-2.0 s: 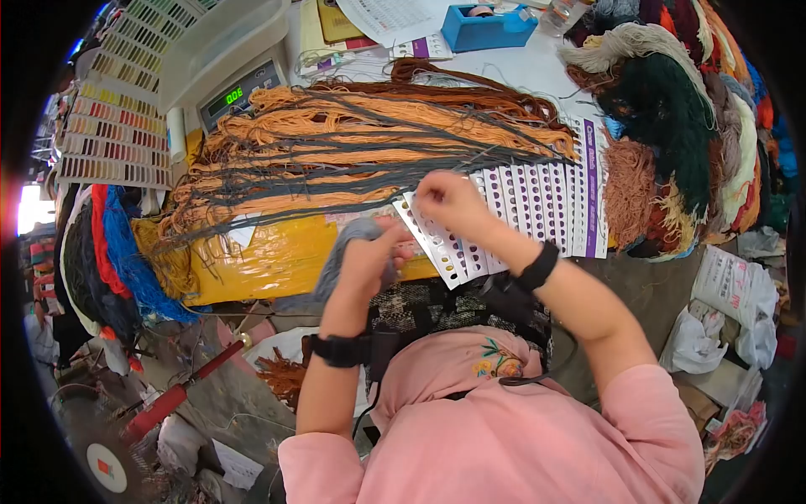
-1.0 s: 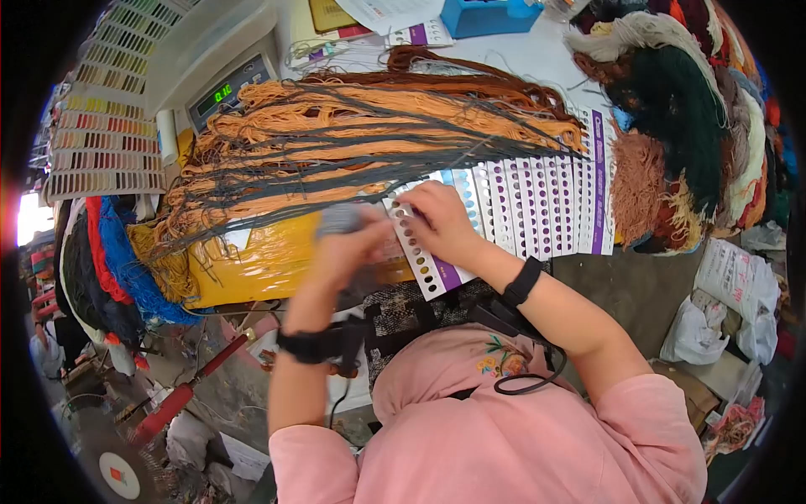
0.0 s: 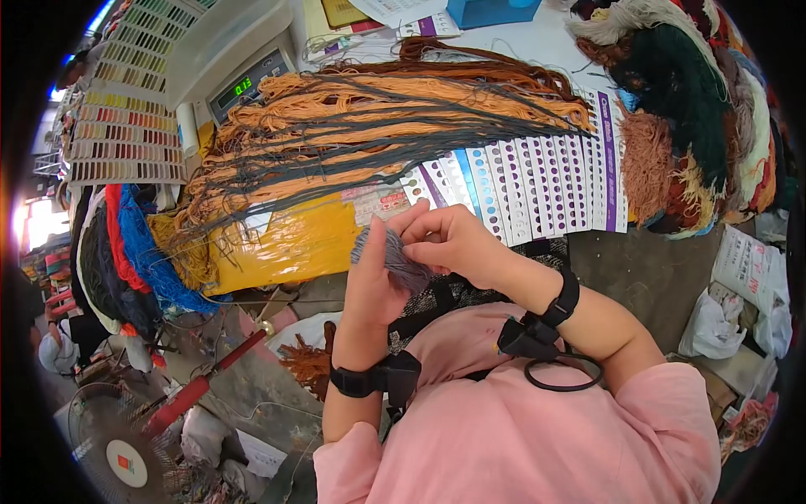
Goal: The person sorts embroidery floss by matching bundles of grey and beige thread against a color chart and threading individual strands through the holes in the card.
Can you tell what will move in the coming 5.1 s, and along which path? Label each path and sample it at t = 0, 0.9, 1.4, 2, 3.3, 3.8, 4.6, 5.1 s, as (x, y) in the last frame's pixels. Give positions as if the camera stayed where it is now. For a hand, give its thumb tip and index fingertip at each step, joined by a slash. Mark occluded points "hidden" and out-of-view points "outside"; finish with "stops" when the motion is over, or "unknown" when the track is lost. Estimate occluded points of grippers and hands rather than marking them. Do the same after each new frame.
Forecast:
grey embroidery floss bundle: (395, 258) (319, 284) (382, 192) (363, 195) (389, 260) (268, 297) (408, 179) (391, 179)
white and purple punched card: hidden (451, 212) (460, 212) (457, 214) (466, 226) stops
left hand: (368, 218)/(427, 213) (289, 242)/(298, 227) (420, 185)/(426, 192) (395, 177)/(399, 174) (387, 224)/(419, 215) (223, 275)/(227, 258) (446, 176)/(446, 176) (434, 181)/(430, 180)
right hand: (411, 246)/(407, 251) (641, 67)/(636, 68) (446, 196)/(441, 170) (445, 191)/(438, 175) (425, 240)/(422, 243) (725, 97)/(725, 99) (460, 200)/(459, 172) (465, 190)/(464, 168)

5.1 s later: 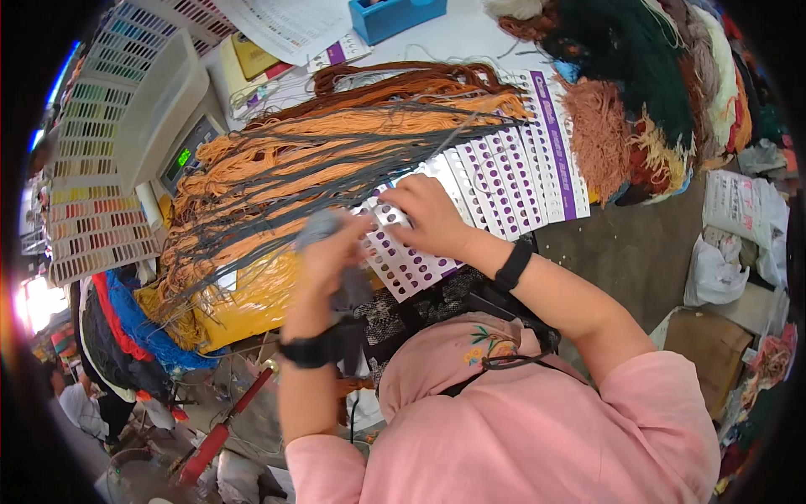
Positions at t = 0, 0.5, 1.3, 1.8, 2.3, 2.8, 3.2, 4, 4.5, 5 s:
grey embroidery floss bundle: (321, 228) (300, 315) (364, 293) (266, 322) (362, 204) (347, 209) (274, 231) (367, 275) (376, 275) (264, 330)
white and blue punched card: (418, 219) (418, 219) (418, 219) (418, 219) (437, 224) (436, 228) (439, 229) stops
left hand: (361, 220)/(360, 218) (283, 280)/(309, 267) (370, 259)/(387, 242) (217, 291)/(222, 285) (406, 197)/(408, 203) (364, 189)/(369, 179) (290, 203)/(292, 202) (334, 227)/(394, 216) (344, 230)/(402, 218) (217, 324)/(216, 321)
right hand: (396, 220)/(388, 200) (393, 230)/(387, 212) (388, 274)/(387, 278) (676, 60)/(669, 57) (432, 183)/(433, 173) (430, 194)/(422, 182) (421, 206)/(417, 177) (404, 245)/(402, 254) (410, 248)/(410, 255) (682, 65)/(684, 65)

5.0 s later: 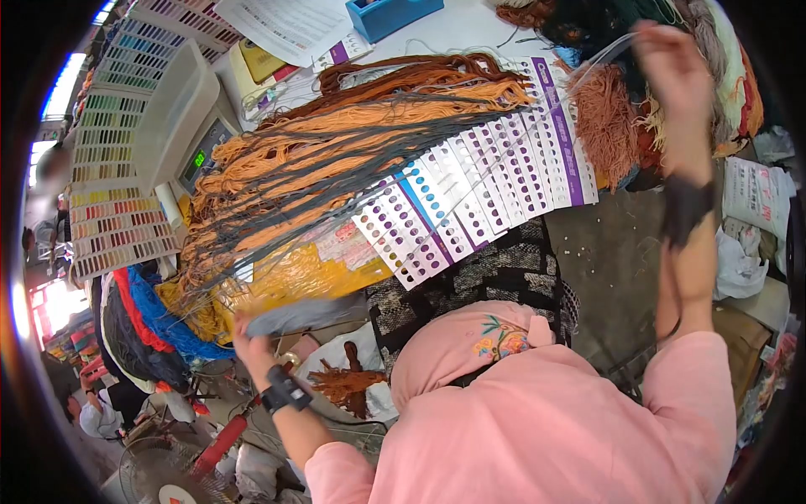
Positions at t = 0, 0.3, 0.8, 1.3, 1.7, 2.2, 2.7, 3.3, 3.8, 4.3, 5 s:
grey embroidery floss bundle: (280, 320) (347, 219) (387, 175) (380, 176) (234, 296) (381, 248) (385, 263) (386, 267) (372, 271) (348, 221) (405, 165)
left hand: (234, 315)/(233, 312) (369, 197)/(381, 192) (427, 168)/(431, 172) (415, 168)/(422, 157) (183, 264)/(183, 262) (351, 205)/(404, 196) (362, 218)/(411, 207) (354, 222)/(413, 211) (361, 242)/(375, 242) (368, 187)/(380, 180) (445, 156)/(451, 162)
right hand: (676, 38)/(678, 37) (483, 96)/(481, 98) (445, 188)/(440, 166) (452, 167)/(441, 162) (436, 186)/(434, 154) (400, 232)/(404, 237) (401, 241)/(395, 244) (411, 253)/(408, 255) (449, 229)/(446, 236) (524, 84)/(522, 86) (466, 177)/(461, 161)

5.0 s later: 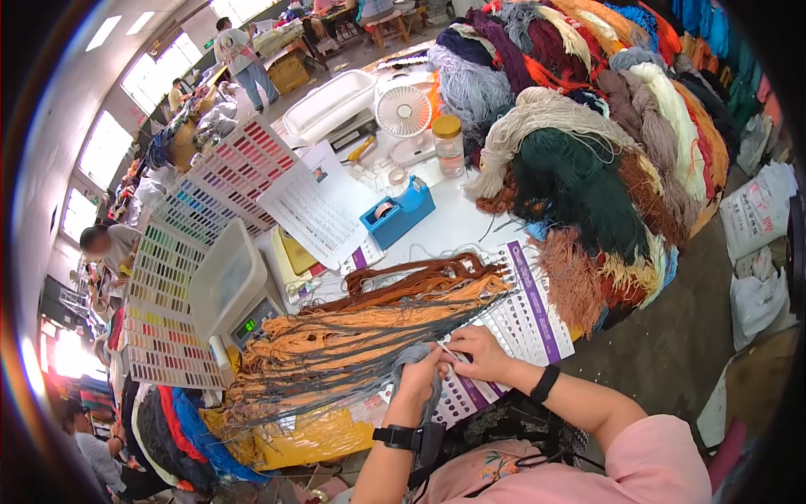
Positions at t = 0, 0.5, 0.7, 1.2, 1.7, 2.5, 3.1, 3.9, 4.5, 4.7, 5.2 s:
grey embroidery floss bundle: (412, 357) (401, 368) (407, 357) (402, 363) (402, 366) (389, 419) (402, 421) (405, 420) (405, 366) (430, 345) (425, 348)
left hand: (441, 348)/(445, 351) (414, 357)/(418, 356) (424, 349)/(428, 341) (413, 349)/(424, 344) (417, 355)/(424, 341) (376, 388)/(404, 381) (405, 401)/(415, 395) (403, 399)/(410, 398) (429, 358)/(434, 352) (464, 342)/(464, 348) (452, 342)/(453, 344)
right hand: (456, 362)/(452, 350) (455, 359)/(453, 350) (460, 348)/(455, 348) (461, 347)/(456, 347) (463, 346)/(455, 345) (442, 378)/(444, 378) (428, 402)/(426, 406) (435, 401)/(430, 400) (471, 320)/(475, 320) (467, 331)/(471, 327) (462, 357)/(460, 342)

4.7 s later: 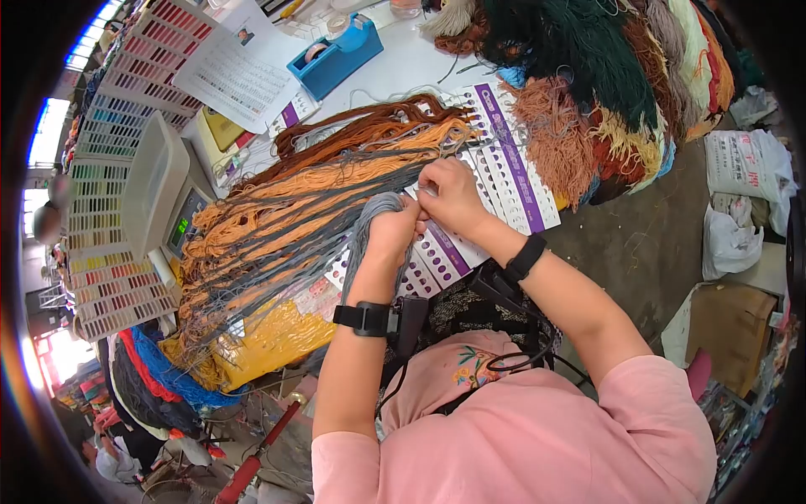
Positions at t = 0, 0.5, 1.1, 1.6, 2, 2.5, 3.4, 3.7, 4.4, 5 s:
grey embroidery floss bundle: (378, 208) (372, 213) (269, 288) (352, 298) (358, 307) (366, 305) (396, 198) (381, 203) (386, 208) (358, 299)
left hand: (422, 203)/(422, 210) (406, 203)/(408, 206) (243, 236)/(251, 247) (325, 259)/(366, 247) (334, 268)/(376, 252) (350, 265)/(383, 254) (440, 196)/(439, 205) (420, 200)/(422, 205) (425, 206)/(424, 205) (336, 261)/(372, 247)
right hand: (425, 188)/(430, 183) (420, 222)/(417, 202) (416, 223)/(412, 192) (398, 250)/(400, 248) (389, 270)/(383, 275) (382, 276)/(382, 283) (445, 182)/(449, 178) (437, 210)/(434, 192) (444, 205)/(439, 189) (426, 230)/(430, 224)

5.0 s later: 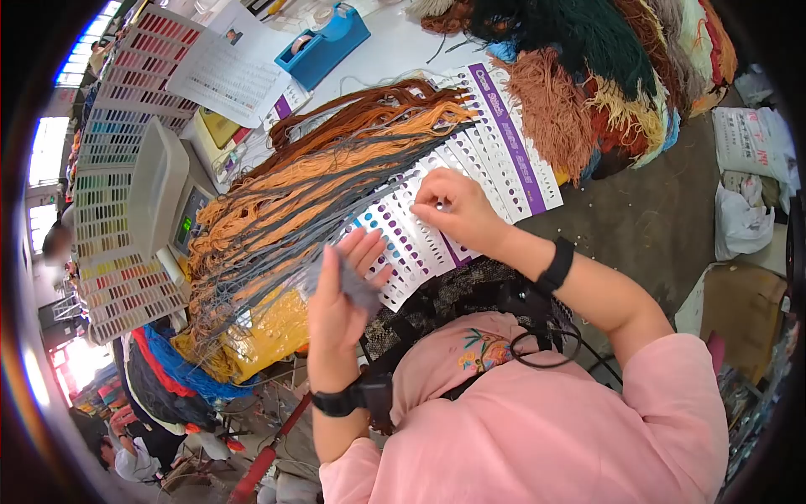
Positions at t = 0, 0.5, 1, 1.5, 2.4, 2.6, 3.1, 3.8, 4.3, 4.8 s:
grey embroidery floss bundle: (349, 282) (362, 286) (371, 283) (361, 285) (389, 182) (391, 177) (398, 181) (345, 273) (372, 270) (287, 308)
left hand: (325, 246)/(362, 230) (355, 252)/(386, 237) (349, 245)/(377, 222) (336, 255)/(355, 230) (425, 177)/(427, 182) (428, 169)/(431, 172) (439, 176)/(443, 168) (314, 233)/(354, 218) (368, 228)/(404, 214) (238, 296)/(239, 290)
right hand: (416, 210)/(421, 204) (399, 250)/(393, 256) (392, 246)/(385, 251) (420, 214)/(411, 211) (445, 175)/(444, 162) (448, 192)/(438, 167) (454, 170)/(444, 163) (435, 195)/(435, 178) (409, 239)/(400, 249) (637, 84)/(629, 77)

